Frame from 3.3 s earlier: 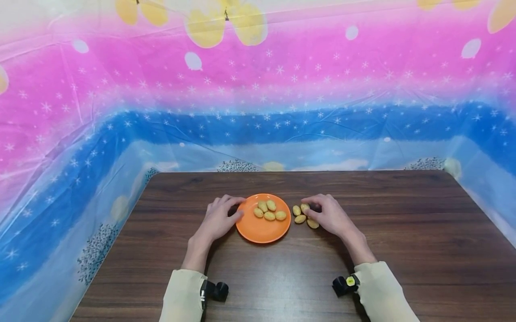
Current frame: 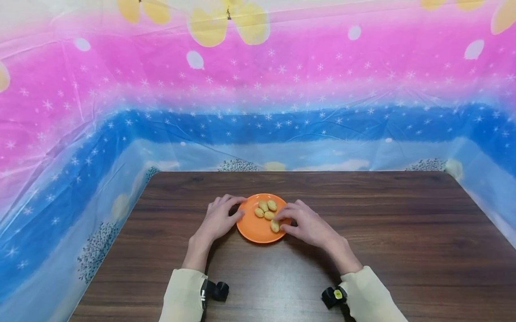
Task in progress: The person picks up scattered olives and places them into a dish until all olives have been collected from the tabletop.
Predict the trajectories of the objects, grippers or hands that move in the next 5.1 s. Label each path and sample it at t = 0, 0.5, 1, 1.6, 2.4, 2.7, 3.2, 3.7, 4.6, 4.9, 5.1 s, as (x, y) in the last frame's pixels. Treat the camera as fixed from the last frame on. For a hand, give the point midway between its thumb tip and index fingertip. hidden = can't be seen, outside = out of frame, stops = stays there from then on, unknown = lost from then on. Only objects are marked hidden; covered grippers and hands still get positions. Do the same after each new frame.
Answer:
yellow olive: (297, 211) (297, 211) (296, 211) (296, 210) (297, 211) (296, 209) (293, 207) (287, 209) (262, 206) (255, 205) (252, 206)
right hand: (272, 221) (286, 209) (289, 207) (289, 206) (288, 206) (287, 205) (284, 204) (278, 205) (254, 204) (247, 204) (244, 204)

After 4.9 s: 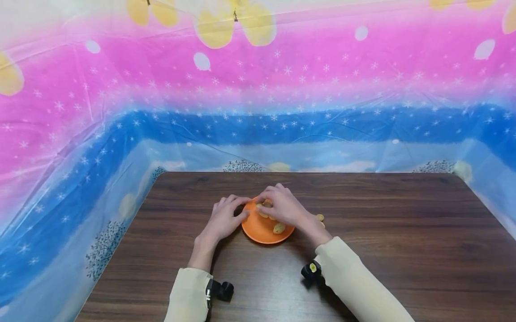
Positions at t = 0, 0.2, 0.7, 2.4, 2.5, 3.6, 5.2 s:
right hand: (252, 204) (249, 205) (246, 208) (287, 208) (291, 209) (310, 212) (309, 209)

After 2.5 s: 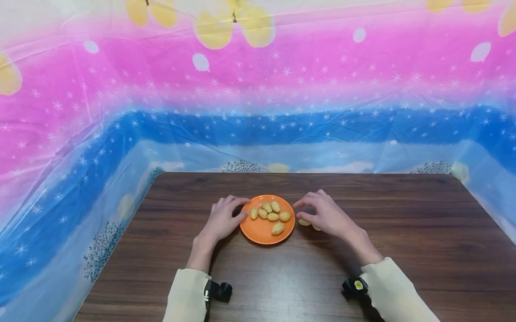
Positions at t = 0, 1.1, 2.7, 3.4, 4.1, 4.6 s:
yellow olive: hidden (317, 218) (315, 214) (299, 214) (283, 215) (272, 216)
right hand: (290, 209) (309, 213) (308, 210) (293, 210) (278, 210) (267, 213)

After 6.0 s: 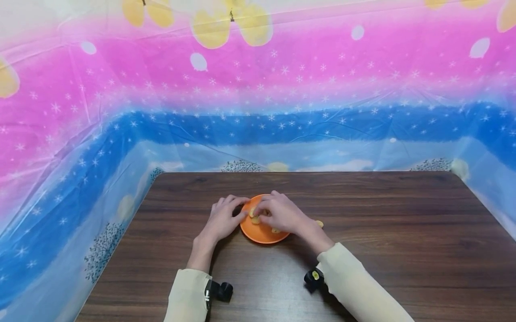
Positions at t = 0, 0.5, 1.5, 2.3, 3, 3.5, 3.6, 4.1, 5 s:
yellow olive: (319, 224) hidden hidden hidden (317, 224) (318, 224) (318, 225) (315, 223) (296, 218)
right hand: (251, 215) (267, 212) (289, 214) (298, 218) (303, 219) (305, 222) (305, 222) (303, 221) (285, 216)

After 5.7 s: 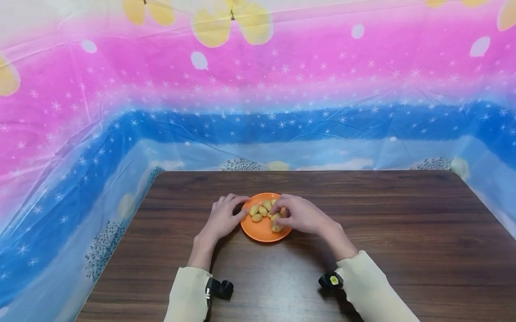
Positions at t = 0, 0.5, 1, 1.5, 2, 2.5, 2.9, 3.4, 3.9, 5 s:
yellow olive: (276, 217) (267, 220) (263, 222) stops
right hand: (267, 217) (258, 218) (254, 220) (254, 220) (258, 217) (268, 215) (275, 215) (283, 214) (290, 214) (295, 215)

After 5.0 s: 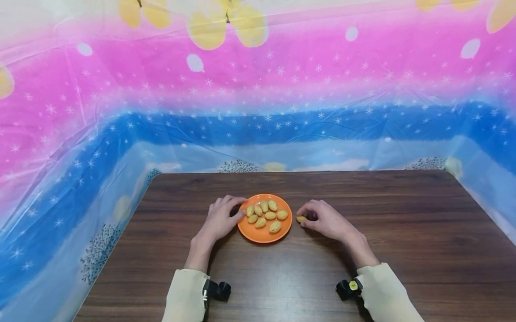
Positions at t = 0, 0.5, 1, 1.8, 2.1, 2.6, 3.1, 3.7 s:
yellow olive: (302, 219) (302, 217) (301, 215) (298, 216) (295, 218) (285, 216) (279, 218) (270, 218)
right hand: (292, 216) (292, 215) (292, 213) (288, 213) (285, 215) (277, 214) (271, 216) (262, 217)

